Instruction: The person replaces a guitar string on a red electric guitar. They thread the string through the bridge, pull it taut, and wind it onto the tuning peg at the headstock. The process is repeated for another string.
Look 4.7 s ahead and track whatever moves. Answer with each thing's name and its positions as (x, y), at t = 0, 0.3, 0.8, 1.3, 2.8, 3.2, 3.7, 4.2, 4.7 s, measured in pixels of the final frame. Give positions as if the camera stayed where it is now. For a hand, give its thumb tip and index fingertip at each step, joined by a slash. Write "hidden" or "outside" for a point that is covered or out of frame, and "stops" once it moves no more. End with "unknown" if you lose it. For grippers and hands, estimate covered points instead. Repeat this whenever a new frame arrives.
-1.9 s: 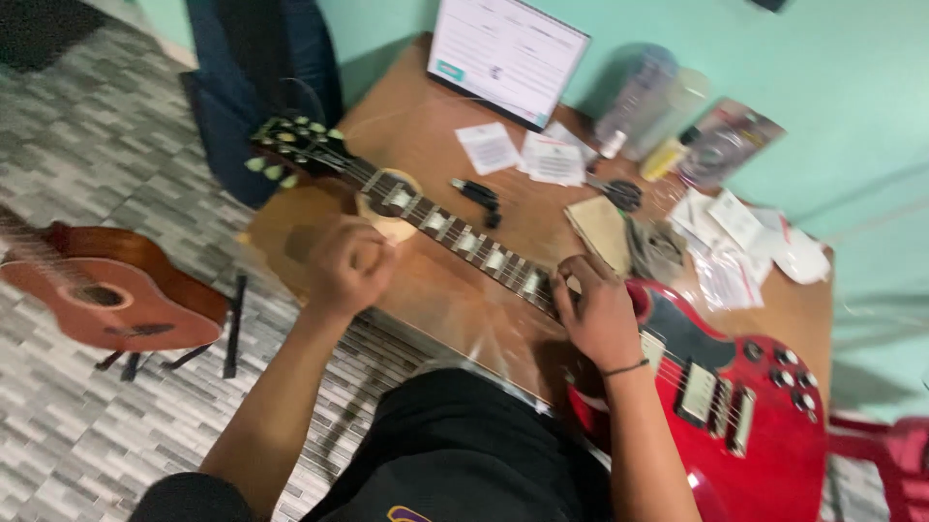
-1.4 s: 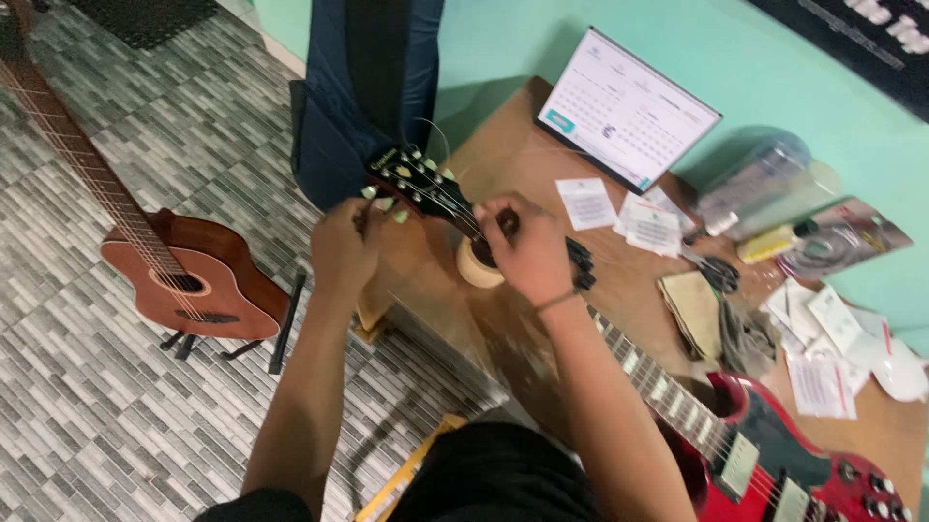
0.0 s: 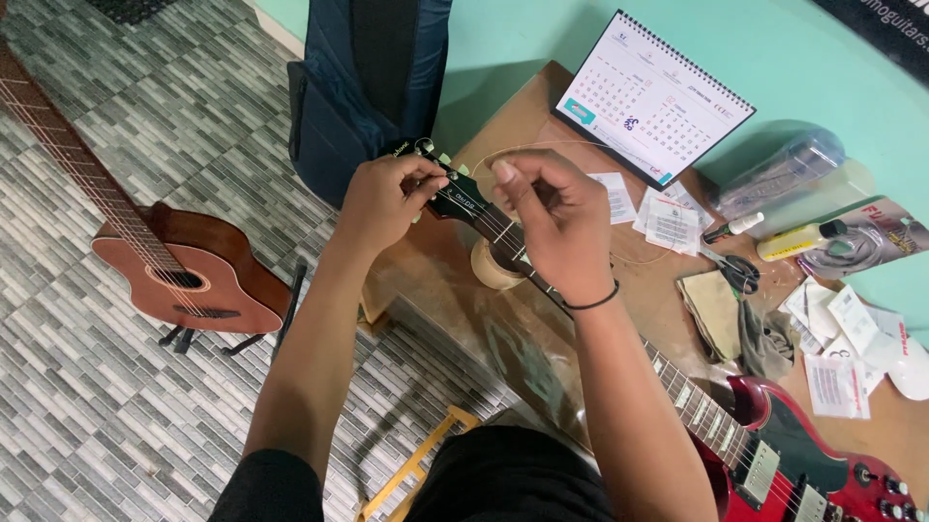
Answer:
thin metal guitar string: (473, 168) (458, 195) (409, 117) (416, 137) (418, 167) (437, 182) (418, 170) (435, 180) (432, 178)
left hand: (444, 182)/(443, 176) (441, 167)/(443, 168) (421, 120)/(417, 118) (403, 111)/(401, 123) (402, 154)/(404, 152) (415, 161)/(418, 163) (420, 149)/(416, 148) (427, 165)/(421, 154) (430, 170)/(417, 164)
right hand: (506, 163)/(493, 170) (460, 123)/(462, 79) (423, 164)/(416, 158) (423, 152)/(418, 143) (433, 174)/(431, 172) (452, 159)/(448, 148) (434, 177)/(425, 174) (442, 157)/(432, 170) (439, 160)/(428, 163)

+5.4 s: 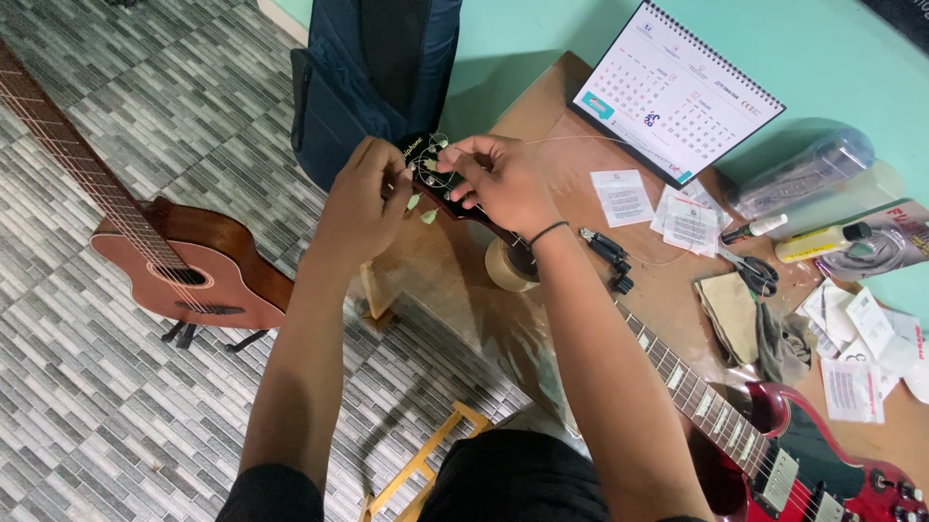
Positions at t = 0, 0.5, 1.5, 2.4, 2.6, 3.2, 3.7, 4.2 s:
thin metal guitar string: (430, 178) (418, 164) (444, 168) (460, 182) (460, 183) (457, 183) (434, 180) (408, 165)
left hand: (408, 166)/(401, 174) (395, 161)/(402, 170) (429, 157)/(425, 147) (444, 178)/(440, 174) (442, 178)/(441, 172) (449, 181)/(441, 175) (402, 169)/(406, 172) (377, 151)/(379, 152)
right hand: (454, 157)/(440, 156) (436, 172)/(430, 144) (441, 132)/(437, 127) (468, 158)/(466, 152) (464, 171)/(463, 164) (459, 170)/(451, 169) (446, 161)/(442, 150) (430, 162)/(422, 140)

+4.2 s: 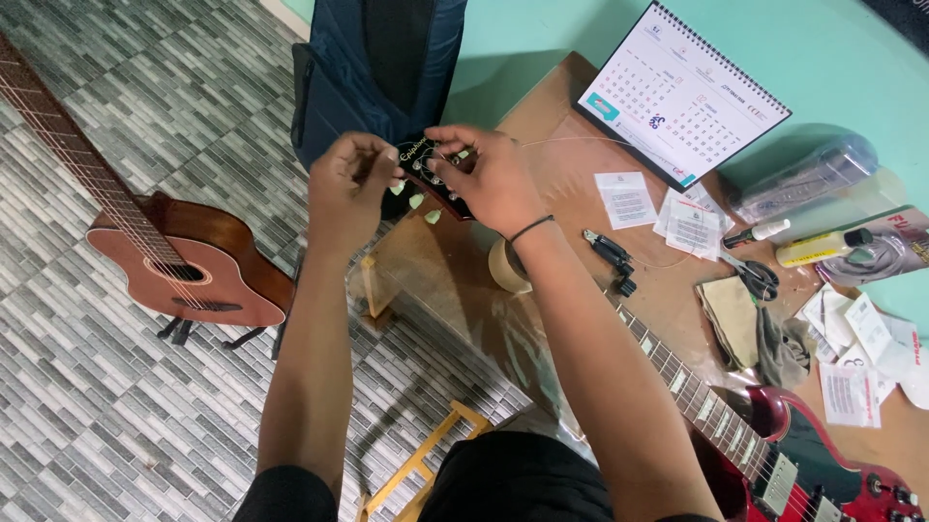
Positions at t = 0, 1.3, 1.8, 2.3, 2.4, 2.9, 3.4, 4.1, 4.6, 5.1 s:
thin metal guitar string: (417, 164) (460, 181) (457, 182) (456, 182) (457, 183) (453, 179) (456, 178) (436, 174) (443, 180) (449, 180)
left hand: (386, 150)/(388, 150) (445, 171)/(432, 157) (444, 175)/(442, 177) (440, 183)/(443, 166) (441, 189)/(443, 173) (437, 190)/(438, 173) (442, 178)/(445, 166) (426, 163)/(432, 165) (426, 146)/(423, 165) (412, 143)/(407, 121)
right hand: (439, 162)/(431, 139) (470, 160)/(461, 171) (462, 157)/(453, 158) (452, 159)/(453, 148) (451, 161)/(451, 150) (450, 163)/(449, 154) (455, 160)/(447, 148) (442, 175)/(446, 169) (463, 178)/(467, 174) (483, 194)/(485, 181)

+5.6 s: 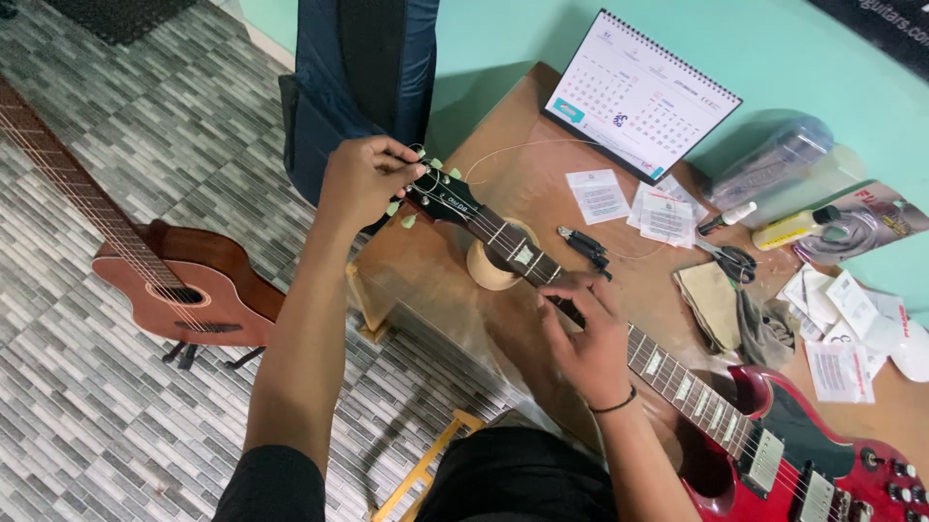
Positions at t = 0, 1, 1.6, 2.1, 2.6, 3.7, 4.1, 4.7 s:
thin metal guitar string: (482, 232) (491, 239) (486, 237) (487, 240) (489, 240) (636, 328) (712, 374) (767, 346)
left hand: (413, 168)/(415, 159) (408, 171)/(409, 156) (381, 156)/(378, 150) (405, 169)/(407, 157) (409, 167)/(417, 153) (635, 325)/(633, 315) (631, 253)/(631, 238) (645, 260)/(637, 259)
right hand: (545, 294)/(542, 288) (565, 312)/(560, 299) (563, 309)/(561, 299) (568, 304)/(562, 295) (567, 303)/(563, 294) (639, 342)/(635, 325) (746, 411)/(748, 405) (814, 374)/(808, 375)

